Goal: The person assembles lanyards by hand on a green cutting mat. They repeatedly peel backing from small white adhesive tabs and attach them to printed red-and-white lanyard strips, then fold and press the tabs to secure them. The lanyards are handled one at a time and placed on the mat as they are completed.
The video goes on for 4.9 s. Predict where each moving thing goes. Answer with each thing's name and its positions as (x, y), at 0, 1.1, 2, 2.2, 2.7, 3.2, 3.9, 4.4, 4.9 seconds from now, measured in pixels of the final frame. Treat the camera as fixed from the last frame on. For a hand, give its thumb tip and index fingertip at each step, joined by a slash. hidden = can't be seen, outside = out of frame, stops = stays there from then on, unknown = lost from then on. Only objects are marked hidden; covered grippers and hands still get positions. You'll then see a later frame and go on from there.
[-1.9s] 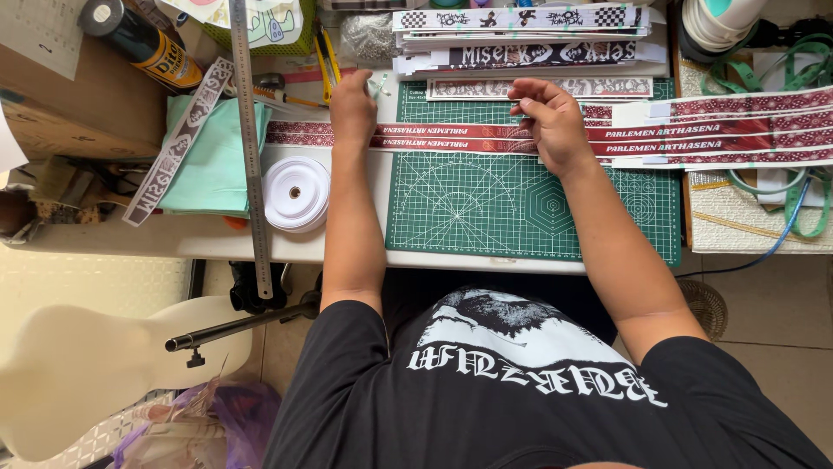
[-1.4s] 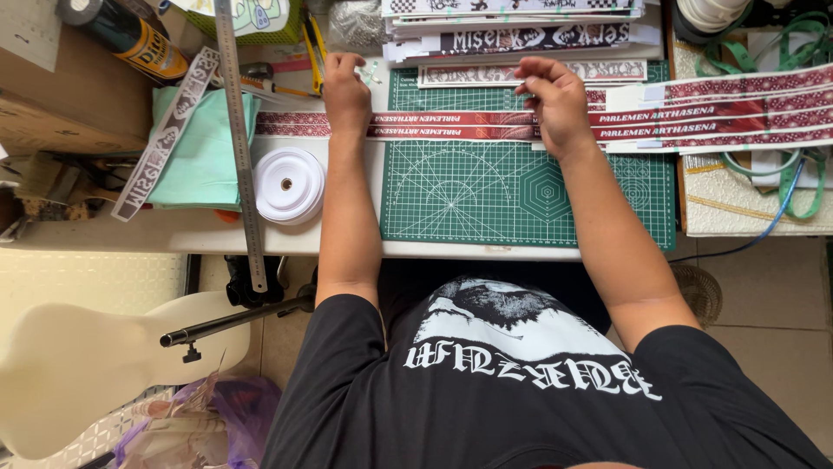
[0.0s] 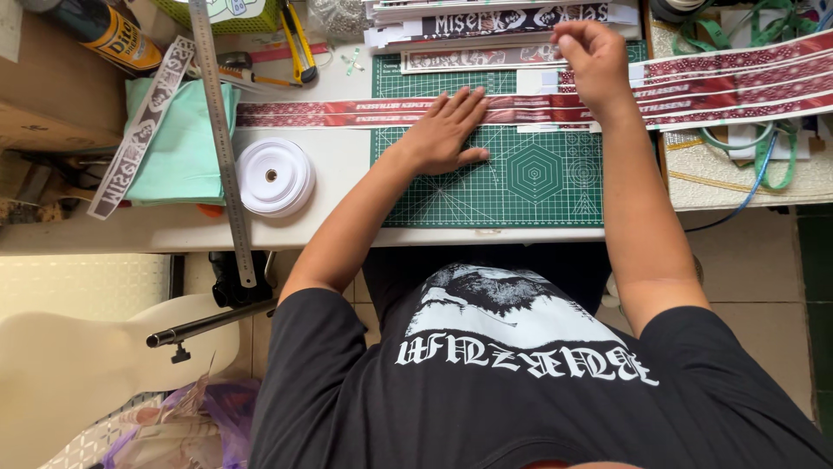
red-and-white printed double lanyard strip: (508, 109) (488, 110) (488, 112) (486, 112) (484, 112) (487, 109) (483, 103) (482, 95) (488, 95)
left hand: (490, 154)/(488, 98) (481, 104)/(483, 86) (479, 103)/(482, 101) (475, 105)/(479, 98) (474, 106)/(478, 101) (476, 102)/(476, 99) (472, 107)/(470, 95) (474, 97)/(470, 96) (486, 104)/(477, 98)
right hand: (563, 39)/(554, 32) (491, 106)/(494, 96) (487, 108)/(494, 106) (486, 106)/(493, 107) (487, 106)/(492, 108) (485, 108)/(494, 110) (487, 106)/(492, 102) (487, 102)/(489, 101) (493, 101)/(489, 98)

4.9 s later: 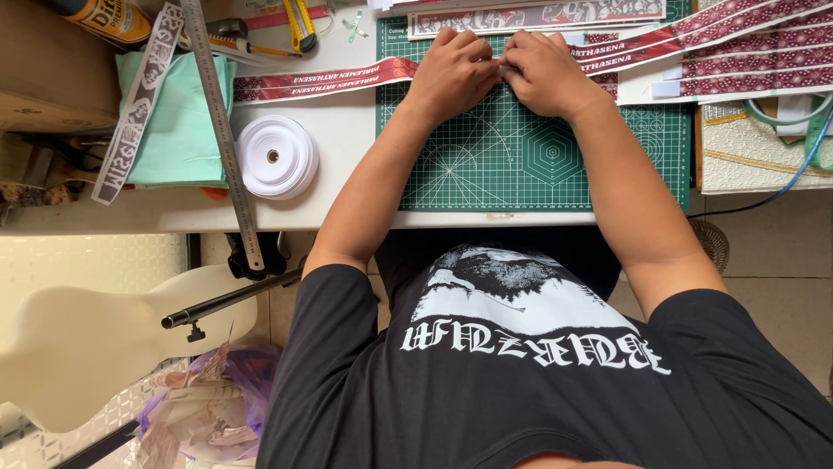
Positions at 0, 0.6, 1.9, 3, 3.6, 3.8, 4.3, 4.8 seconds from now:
left hand: (499, 77)/(490, 69) (496, 71)/(487, 70) (488, 71)/(488, 67) (481, 88)/(476, 90) (482, 91)/(473, 89) (486, 90)/(487, 86) (486, 89)/(484, 92) (483, 88)/(475, 84)
right hand: (508, 73)/(503, 69) (503, 76)/(504, 71) (504, 79)/(506, 74) (500, 85)/(509, 82) (495, 92)/(505, 89) (497, 89)/(501, 84) (500, 85)/(507, 89) (500, 78)/(503, 79)

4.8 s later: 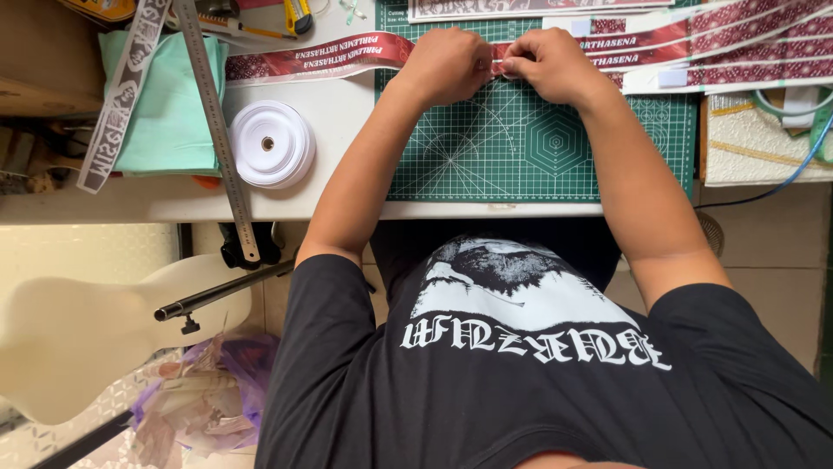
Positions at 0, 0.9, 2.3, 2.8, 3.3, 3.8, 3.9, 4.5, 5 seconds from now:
red-and-white printed double lanyard strip: (498, 60) (496, 61) (496, 61) (495, 59) (495, 59) (492, 52) (491, 50) (380, 55) (353, 57)
left hand: (486, 74)/(477, 69) (493, 36)/(487, 35) unknown
right hand: (503, 63)/(506, 64) (504, 69)/(502, 61) (500, 61)/(505, 39) (520, 39)/(522, 29) (578, 49)/(587, 32) (501, 98)/(530, 37) (502, 99)/(530, 38) (503, 90)/(520, 43) (510, 86)/(539, 53)

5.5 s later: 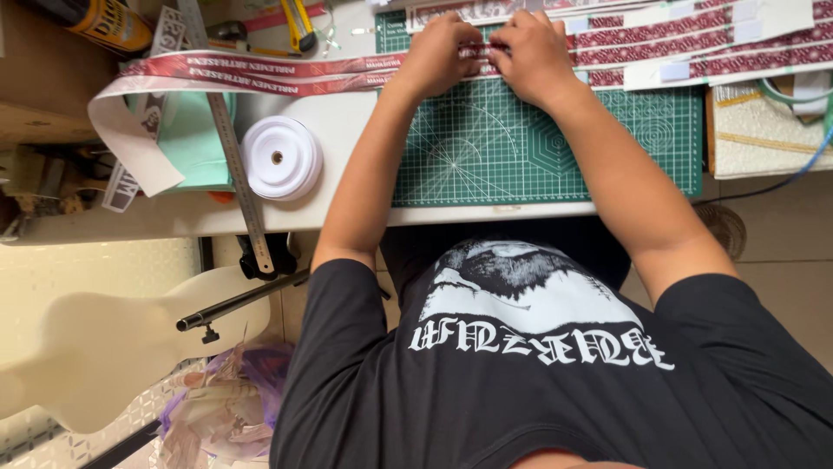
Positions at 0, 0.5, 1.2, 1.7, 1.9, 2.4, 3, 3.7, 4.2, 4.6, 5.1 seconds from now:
red-and-white printed double lanyard strip: (364, 73) (366, 69) (366, 67) (367, 68) (367, 70) (367, 72) (365, 77) (362, 74) (363, 69) (364, 62) (367, 52)
left hand: (478, 65)/(478, 42) (474, 55)/(470, 45) (477, 53)/(474, 52) (479, 58)/(483, 52) (477, 56)/(482, 51) (480, 63)/(483, 52) (482, 61)/(479, 51) (478, 61)/(481, 58) (481, 63)/(479, 62) (481, 72)/(477, 72) (478, 63)/(474, 62)
right hand: (491, 56)/(493, 42) (493, 54)/(494, 50) (496, 58)/(500, 60) (494, 54)/(500, 50) (492, 58)/(492, 45) (495, 56)/(496, 56) (497, 75)/(500, 61) (494, 59)/(502, 58) stops

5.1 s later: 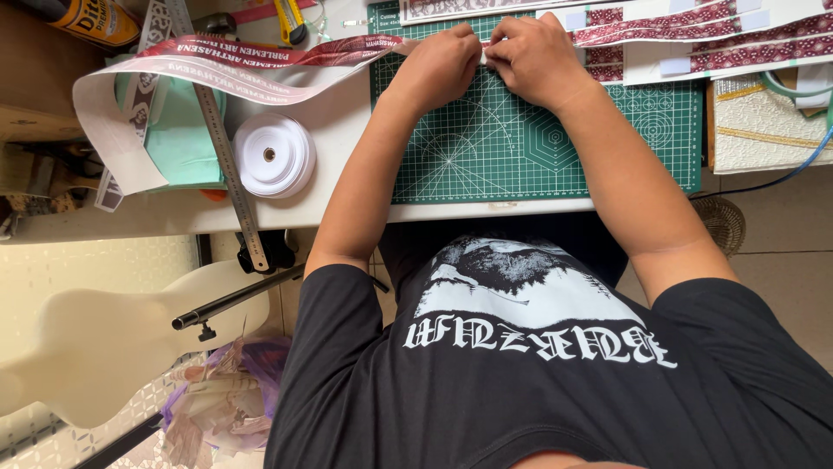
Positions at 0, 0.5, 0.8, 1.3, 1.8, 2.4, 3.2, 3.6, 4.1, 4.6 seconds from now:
red-and-white printed double lanyard strip: (361, 51) (361, 51) (363, 48) (364, 49) (360, 52) (356, 71) (356, 70) stops
left hand: (473, 61)/(469, 61) (482, 65)/(478, 62) (474, 57)/(474, 57) (478, 60)/(478, 57) (473, 57)/(475, 49) (471, 89)/(469, 73) (470, 79)/(475, 65) (472, 68)/(475, 67) stops

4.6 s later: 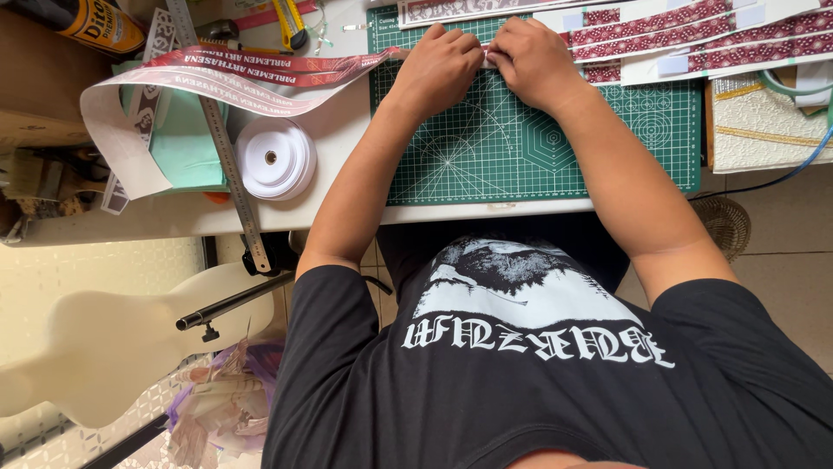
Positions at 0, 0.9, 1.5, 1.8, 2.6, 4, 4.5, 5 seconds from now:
red-and-white printed double lanyard strip: (357, 66) (357, 65) (358, 73) (360, 84) (369, 77) (365, 74) (392, 71) (396, 68)
left hand: (473, 65)/(469, 64) (474, 65)/(472, 66) (471, 31)/(467, 36) (467, 32)/(466, 36) (465, 0)/(468, 11) (450, 52)/(452, 38) (311, 18)/(323, 1) (473, 114)/(458, 58)
right hand: (491, 56)/(497, 53) (493, 59)/(498, 55) (488, 89)/(494, 88) (482, 85)/(485, 72) (490, 70)/(490, 55) (456, 47)/(455, 37) (466, 93)/(459, 80) (498, 109)/(517, 48)

